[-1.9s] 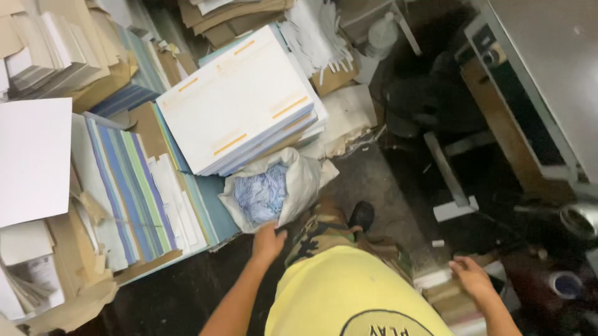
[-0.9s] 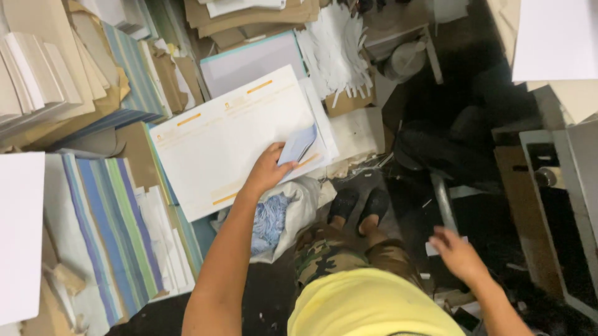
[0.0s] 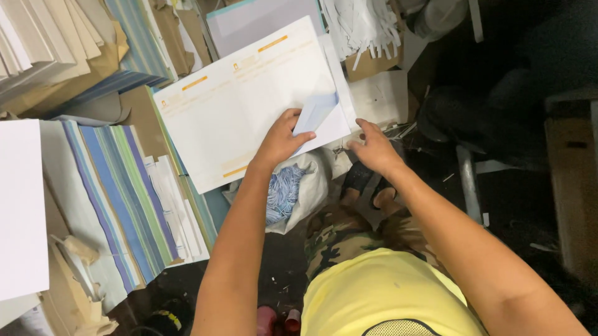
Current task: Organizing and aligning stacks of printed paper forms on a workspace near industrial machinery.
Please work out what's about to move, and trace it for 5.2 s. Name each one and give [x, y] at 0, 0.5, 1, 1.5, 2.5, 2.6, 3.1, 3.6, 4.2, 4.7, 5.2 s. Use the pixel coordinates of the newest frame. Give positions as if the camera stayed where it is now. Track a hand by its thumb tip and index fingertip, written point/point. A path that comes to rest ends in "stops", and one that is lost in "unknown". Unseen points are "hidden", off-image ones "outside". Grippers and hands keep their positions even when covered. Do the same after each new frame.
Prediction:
stack of white forms with orange print: [248, 105] [250, 101] [260, 94] [264, 82] [258, 71] [250, 74] [254, 84] [270, 78] [388, 169] outside outside
left hand: [313, 137]/[310, 122] [310, 133]/[304, 111] [320, 135]/[309, 107] [309, 126]/[302, 106] [305, 109]/[303, 99] [303, 107]/[301, 98] [321, 117]/[317, 94] [248, 189]/[273, 174] [288, 179]/[289, 166] [536, 188]/[531, 160] outside
right hand: [350, 143]/[359, 119] [337, 122]/[334, 107] [341, 121]/[342, 100] [386, 203]/[391, 194] [383, 289]/[390, 277] [379, 235]/[386, 217] [304, 113]/[315, 97] [330, 109]/[335, 105] [456, 216]/[464, 197] outside unknown

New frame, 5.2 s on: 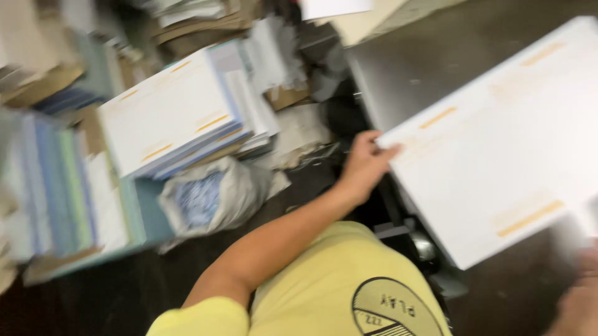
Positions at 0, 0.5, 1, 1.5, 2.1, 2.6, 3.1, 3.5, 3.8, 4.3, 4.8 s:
stack of white forms with orange print: [509, 140] [523, 164] [523, 182] [515, 205] [510, 206] [506, 245] [509, 226] [513, 243] [499, 222] [497, 213] [455, 207]
left hand: [399, 150]/[388, 139] [423, 189]/[415, 172] [459, 246]/[461, 246] [467, 185]/[468, 201] [462, 193]/[460, 197] [456, 135]/[451, 132] [470, 138]/[456, 133] [475, 142]/[463, 138] [431, 121]/[434, 124] [406, 126]/[413, 130] [389, 144]/[390, 136]

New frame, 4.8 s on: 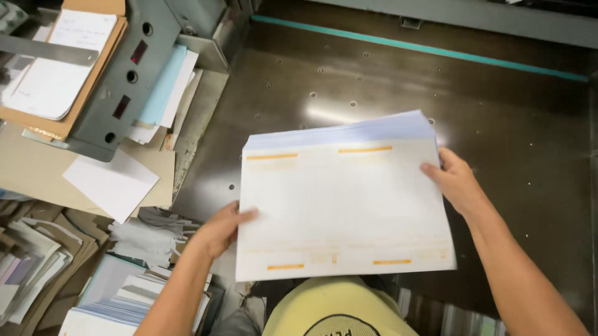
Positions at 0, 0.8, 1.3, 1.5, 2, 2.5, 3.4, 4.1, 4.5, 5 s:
stack of white forms with orange print: [343, 201] [343, 206] [368, 139] [358, 159] [348, 170] [349, 180] [352, 180] [351, 185] [338, 186] [354, 174]
left hand: [259, 214]/[258, 203] [266, 172]/[267, 178] [229, 184]/[222, 153] [241, 177]/[212, 141] [232, 180]/[200, 153] [225, 191]/[218, 176] [231, 196]/[225, 177] [230, 208]/[220, 191] [242, 221]/[232, 205] [308, 102]/[310, 105]
right hand: [422, 158]/[420, 150] [410, 166]/[412, 163] [494, 159]/[494, 131] [474, 150]/[500, 116] [448, 176]/[475, 144] [484, 170]/[486, 148] [490, 188]/[481, 164] [470, 198]/[471, 167] [435, 199]/[436, 182] [398, 203]/[391, 198]

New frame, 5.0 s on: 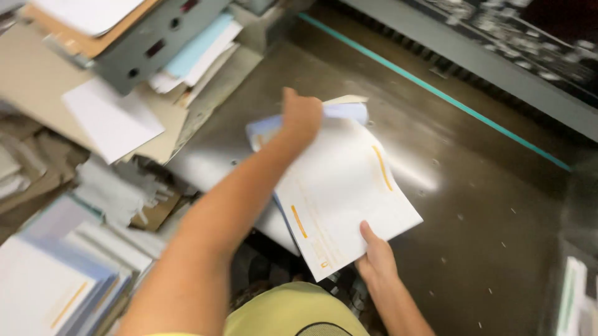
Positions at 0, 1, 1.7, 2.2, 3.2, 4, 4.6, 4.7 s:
stack of white forms with orange print: [332, 187] [306, 190] [296, 196] [291, 188] [304, 164] [310, 169] [325, 165] [328, 186]
left hand: [309, 110]/[310, 113] [261, 242]/[252, 220] [249, 179]/[248, 169] [240, 156]/[246, 161] [202, 190]/[191, 155] [205, 204]/[166, 144] [224, 186]/[225, 163] [222, 197]/[218, 167]
right hand: [364, 224]/[359, 219] [383, 200]/[353, 210] [336, 181]/[337, 168] [322, 157]/[318, 151] [402, 162]/[390, 141] [411, 176]/[404, 142] [424, 179]/[406, 151] [421, 183]/[408, 154]

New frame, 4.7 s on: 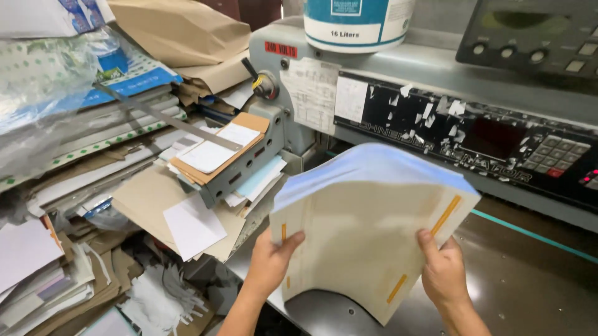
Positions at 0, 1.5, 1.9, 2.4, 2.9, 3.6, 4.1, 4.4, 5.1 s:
stack of white forms with orange print: [364, 229] [355, 226] [357, 232] [356, 234] [352, 235] [334, 278] [336, 260] [356, 268] [359, 303]
left hand: [302, 231]/[299, 215] [296, 239]/[294, 228] [298, 246]/[296, 235] [299, 254]/[294, 241] [292, 269]/[288, 266] [300, 300]/[296, 298] [303, 275]/[303, 275] [307, 283]/[307, 281] [286, 251]/[285, 247]
right hand: [423, 226]/[414, 214] [410, 238]/[404, 230] [410, 243]/[406, 234] [407, 255]/[404, 244] [397, 262]/[397, 257] [349, 237]/[355, 229] [444, 329]/[417, 327] [423, 282]/[405, 278] [431, 311]/[428, 295]

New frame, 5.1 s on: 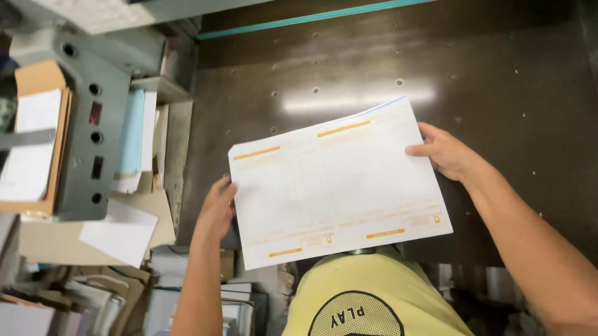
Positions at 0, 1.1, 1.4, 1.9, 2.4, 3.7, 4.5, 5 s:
stack of white forms with orange print: [335, 187] [329, 142] [324, 154] [322, 162] [343, 158] [470, 165] [406, 160] [371, 157]
left hand: [235, 186]/[234, 178] [228, 193]/[213, 172] [222, 198]/[204, 175] [233, 204]/[215, 183] [250, 210]/[244, 200] [414, 93]/[410, 68] [363, 233]/[352, 199] [311, 225]/[284, 225]
right hand: [407, 151]/[400, 132] [476, 128]/[476, 89] [485, 131]/[487, 101] [469, 141]/[477, 115] [444, 148]/[451, 132] [564, 251]/[564, 249] [515, 231]/[500, 223] [402, 235]/[401, 221]

